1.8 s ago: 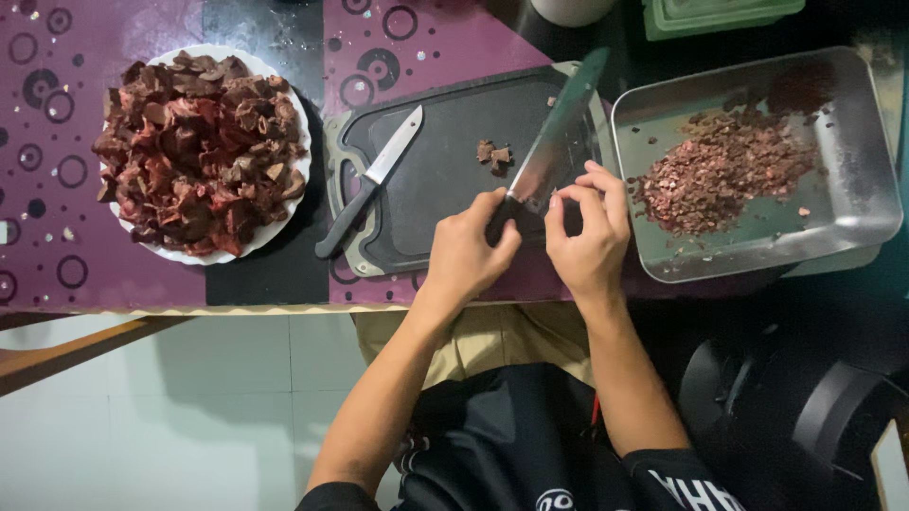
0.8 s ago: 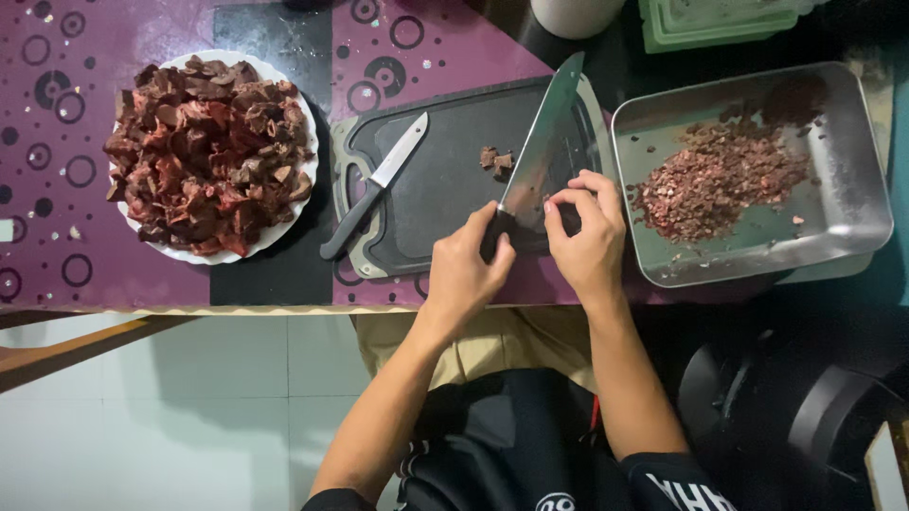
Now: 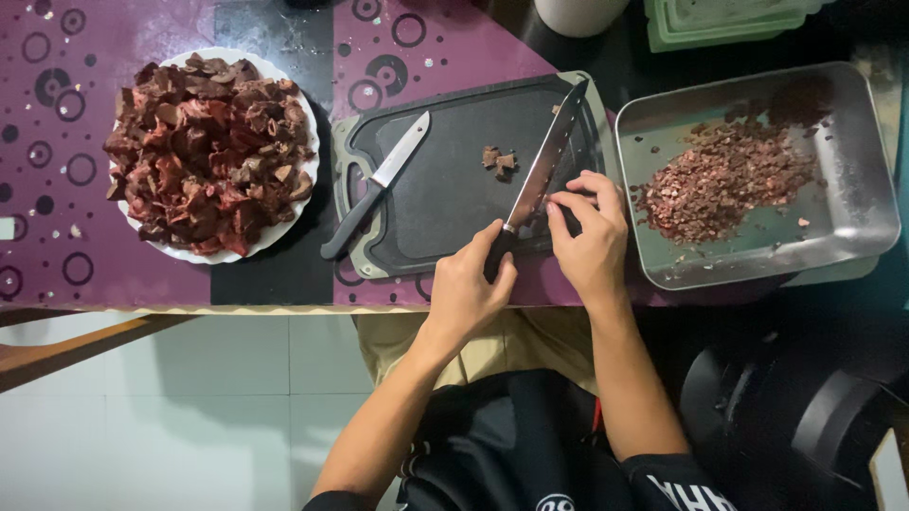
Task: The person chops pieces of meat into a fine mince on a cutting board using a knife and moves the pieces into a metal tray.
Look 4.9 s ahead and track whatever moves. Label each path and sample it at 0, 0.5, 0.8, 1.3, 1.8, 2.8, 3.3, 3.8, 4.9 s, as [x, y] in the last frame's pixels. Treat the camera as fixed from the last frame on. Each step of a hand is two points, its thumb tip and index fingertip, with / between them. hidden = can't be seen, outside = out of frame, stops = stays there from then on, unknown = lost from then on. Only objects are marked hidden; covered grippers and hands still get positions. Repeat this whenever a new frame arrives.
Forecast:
large kitchen knife with perforated blade: [534, 185] [534, 180] [534, 169] [542, 178] [516, 232] [535, 172] [539, 169] [541, 168] [508, 164]
left hand: [509, 256]/[498, 220] [510, 258]/[504, 216] [510, 252]/[503, 208] [514, 253]/[507, 207] [487, 302]/[486, 260] [511, 243]/[504, 204] [520, 239]/[512, 200] [516, 236]/[509, 199] [490, 237]/[480, 204]
right hand: [550, 207]/[554, 195] [557, 200]/[562, 190] [549, 205]/[555, 193] [552, 208]/[556, 192] [551, 202]/[562, 190] [571, 208]/[555, 192] [572, 210]/[553, 193] [570, 209]/[558, 189] [556, 210]/[552, 179]

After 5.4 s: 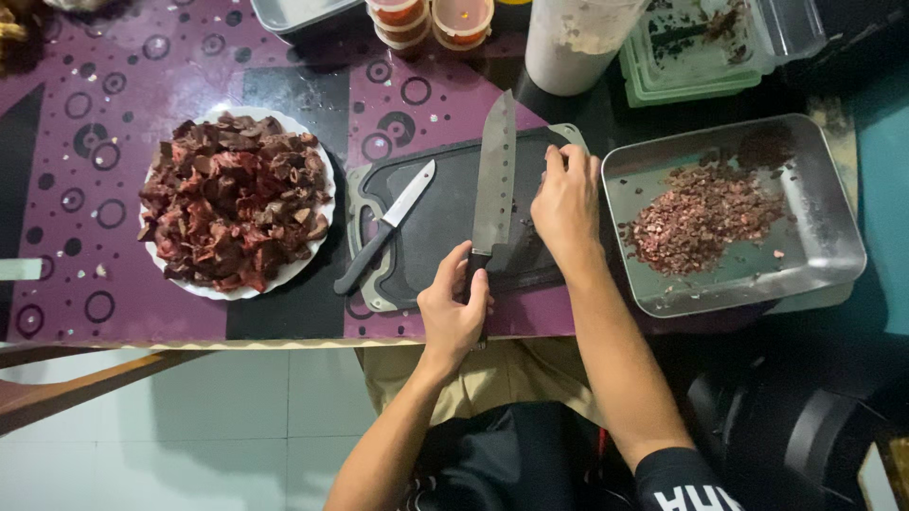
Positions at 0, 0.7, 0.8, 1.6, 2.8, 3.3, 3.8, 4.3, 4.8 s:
large kitchen knife with perforated blade: [493, 204] [453, 179] [442, 175] [490, 205] [495, 180] [520, 199] [532, 182] [520, 185] [529, 190]
dark gray cutting board: [472, 219] [462, 203] [457, 197] stops
left hand: [481, 271]/[468, 240] [448, 245]/[434, 216] [438, 240]/[424, 212] [473, 286]/[465, 233] [484, 252]/[471, 195] [492, 269]/[492, 219] [510, 254]/[514, 196] [499, 255]/[497, 196] [502, 257]/[507, 201]
right hand: [545, 175]/[553, 141] [536, 219]/[540, 210] [535, 221]/[540, 212] [533, 233]/[526, 215] [550, 224]/[540, 207] [530, 230]/[534, 224] [529, 228]/[536, 218] [559, 234]/[536, 226] [556, 232]/[536, 225]

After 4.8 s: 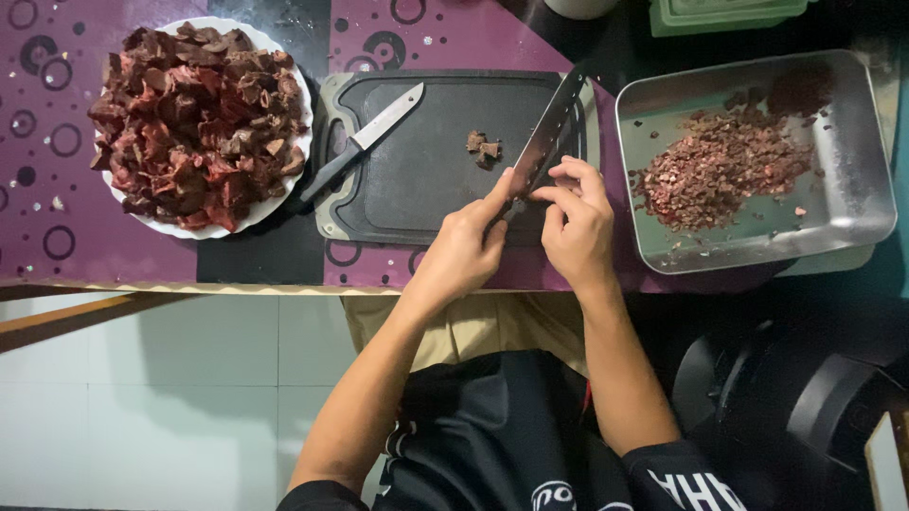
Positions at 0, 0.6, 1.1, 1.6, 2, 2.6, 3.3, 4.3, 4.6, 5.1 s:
large kitchen knife with perforated blade: [533, 155] [540, 147] [527, 175] [481, 137] [444, 133] [489, 147] [502, 156] [503, 204] [508, 200] [522, 160]
small brown piece of meat: [490, 148] [490, 148] [490, 148] [483, 151] [477, 153] [546, 174] [522, 189] [524, 192] stops
left hand: [501, 226]/[509, 166] [508, 227]/[517, 164] [492, 257]/[502, 195] [466, 223]/[455, 165] [440, 210]/[424, 156] [470, 230]/[467, 174] [484, 236]/[473, 185] [476, 289]/[477, 232] [471, 289]/[478, 229] [493, 247]/[497, 191]
right hand: [559, 202]/[538, 193] [559, 202]/[544, 191] [562, 202]/[545, 188] [559, 202]/[543, 184] [491, 160]/[493, 132] [553, 176]/[558, 175] [525, 202]/[533, 190] [526, 202]/[533, 196] stops

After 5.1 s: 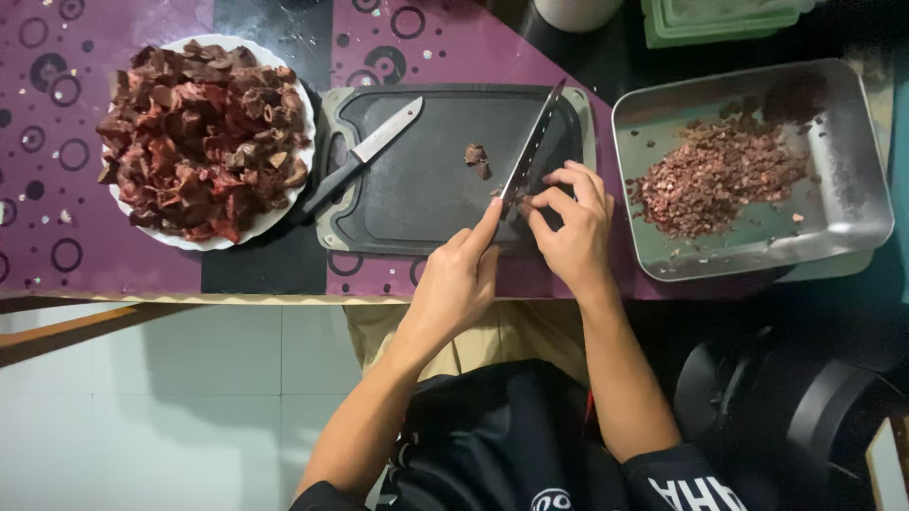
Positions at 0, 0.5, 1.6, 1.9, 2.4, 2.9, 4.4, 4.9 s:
large kitchen knife with perforated blade: [520, 168] [510, 196] [516, 173] [513, 171] [522, 184] [506, 224] [530, 175] [522, 208]
left hand: [493, 254]/[496, 198] [484, 274]/[488, 217] [493, 249]/[494, 195] [488, 254]/[485, 201] [493, 267]/[494, 213] [471, 315]/[475, 256] [500, 251]/[503, 198] [492, 306]/[493, 242]

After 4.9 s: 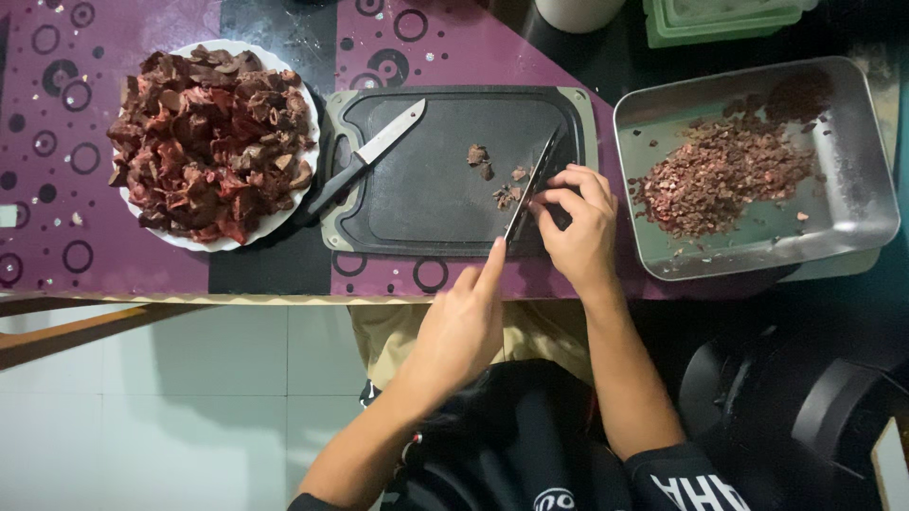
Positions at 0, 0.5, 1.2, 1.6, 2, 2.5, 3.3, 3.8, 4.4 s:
large kitchen knife with perforated blade: [523, 204] [533, 164] [521, 168] [531, 168] [544, 154] [534, 157] [545, 165] [556, 162] [562, 146]
left hand: [493, 302]/[494, 238] [507, 247]/[510, 193] [498, 237]/[496, 186] [506, 240]/[506, 192] [518, 229]/[521, 175] [508, 223]/[511, 169] [515, 221]/[524, 175] [521, 233]/[530, 180] [536, 223]/[540, 166]
right hand: [534, 206]/[542, 200] [539, 206]/[542, 196] [538, 207]/[544, 198] [540, 205]/[545, 198] [548, 204]/[548, 198] [579, 208]/[554, 185] [582, 206]/[558, 194] stops

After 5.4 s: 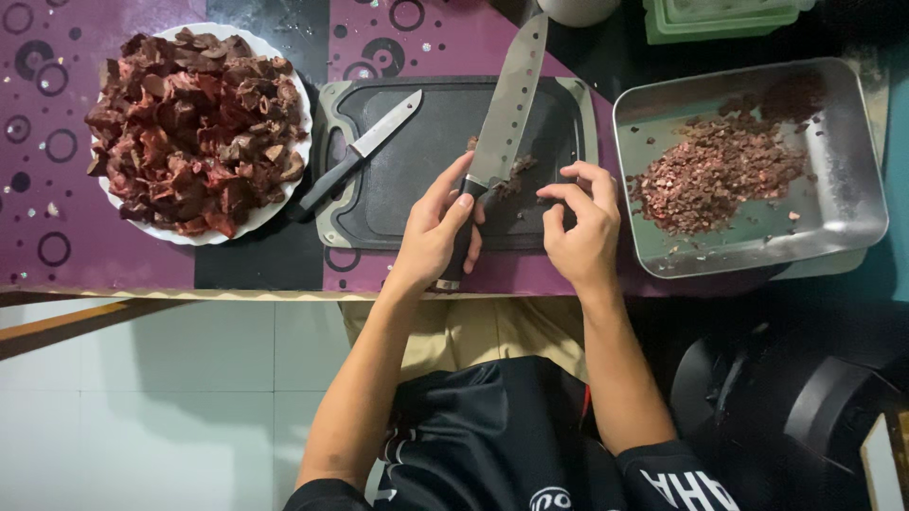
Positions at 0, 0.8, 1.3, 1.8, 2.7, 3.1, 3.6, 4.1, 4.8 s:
large kitchen knife with perforated blade: [498, 131] [506, 133] [502, 130] [506, 128] [527, 178] [532, 179] [531, 174] [530, 174] [507, 170]
left hand: [470, 199]/[472, 154] [467, 205]/[473, 158] [471, 209]/[475, 160] [475, 211]/[478, 164] [497, 241]/[500, 202] [504, 244]/[505, 205] [503, 241]/[504, 203] [506, 240]/[508, 199] [488, 240]/[486, 200]
right hand: [559, 205]/[546, 193] [510, 223]/[532, 179] [519, 207]/[524, 184] [516, 206]/[521, 192] [562, 184]/[572, 174] [559, 188]/[569, 175] [557, 187]/[568, 177] [569, 184]/[578, 173] [543, 194]/[548, 187]

